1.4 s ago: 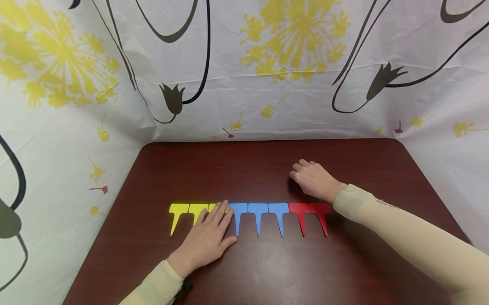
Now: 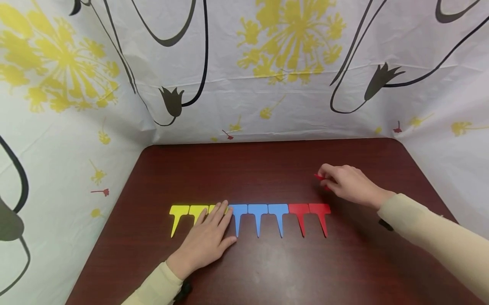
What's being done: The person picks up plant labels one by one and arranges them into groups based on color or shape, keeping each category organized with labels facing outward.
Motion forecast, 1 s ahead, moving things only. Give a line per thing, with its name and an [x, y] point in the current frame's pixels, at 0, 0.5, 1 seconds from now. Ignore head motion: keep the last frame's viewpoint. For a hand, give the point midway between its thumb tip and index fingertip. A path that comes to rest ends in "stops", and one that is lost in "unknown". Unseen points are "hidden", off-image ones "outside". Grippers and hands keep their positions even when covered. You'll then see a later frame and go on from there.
red T-shaped plant label: [320, 178] [332, 188] [334, 203]
right hand: [327, 182] [340, 192] [347, 208]

